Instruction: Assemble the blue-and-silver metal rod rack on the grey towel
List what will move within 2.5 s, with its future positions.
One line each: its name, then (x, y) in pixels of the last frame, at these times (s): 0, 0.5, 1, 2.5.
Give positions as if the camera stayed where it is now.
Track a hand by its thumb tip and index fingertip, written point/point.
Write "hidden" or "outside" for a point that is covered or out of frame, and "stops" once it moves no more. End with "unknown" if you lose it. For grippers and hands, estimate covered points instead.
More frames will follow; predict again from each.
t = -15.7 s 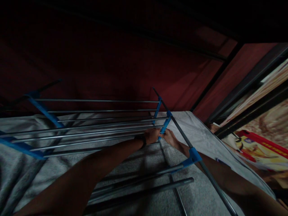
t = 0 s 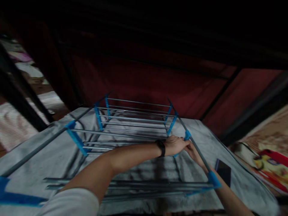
left hand: (187, 146)/(190, 146) (184, 143)/(184, 144) unknown
right hand: (175, 138)/(176, 142) (181, 145)/(180, 144) (181, 145)/(181, 144) (187, 133)/(181, 132)

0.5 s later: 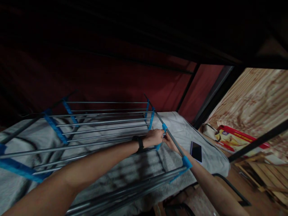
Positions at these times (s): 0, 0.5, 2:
right hand: (160, 139)/(160, 138) (160, 139)/(161, 138) (163, 127)/(159, 126)

